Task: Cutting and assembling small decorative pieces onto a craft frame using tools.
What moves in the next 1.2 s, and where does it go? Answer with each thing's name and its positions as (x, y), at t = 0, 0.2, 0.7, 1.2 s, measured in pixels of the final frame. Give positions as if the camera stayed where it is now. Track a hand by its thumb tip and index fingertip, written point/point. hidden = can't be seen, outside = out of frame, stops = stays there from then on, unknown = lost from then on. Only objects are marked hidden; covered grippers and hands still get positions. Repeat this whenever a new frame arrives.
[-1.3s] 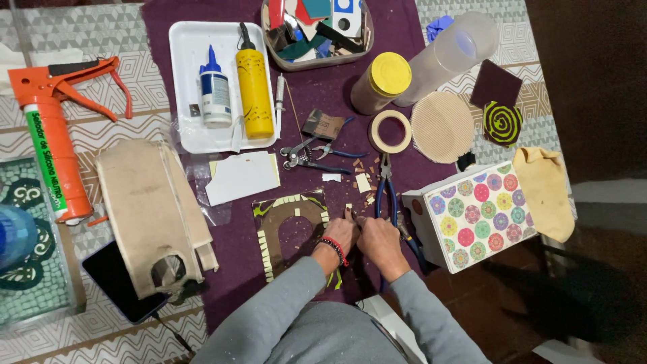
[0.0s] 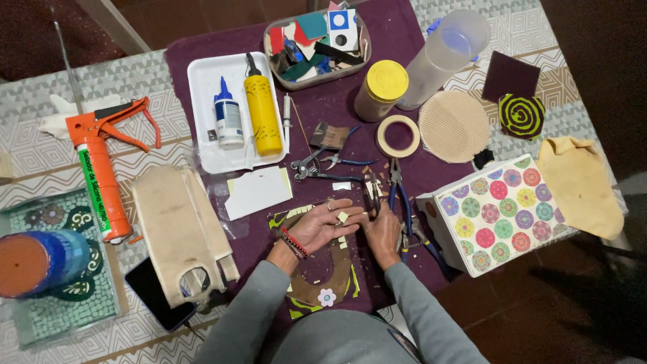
metal tile nippers: (372, 198) (376, 200) (401, 232) (381, 226)
left hand: (338, 222)/(349, 202) (348, 219)/(349, 206) (362, 220)/(366, 216) (356, 224)/(354, 218)
right hand: (361, 216)/(373, 216) (370, 217)/(383, 217) (399, 241)/(402, 226) (388, 241)/(382, 225)

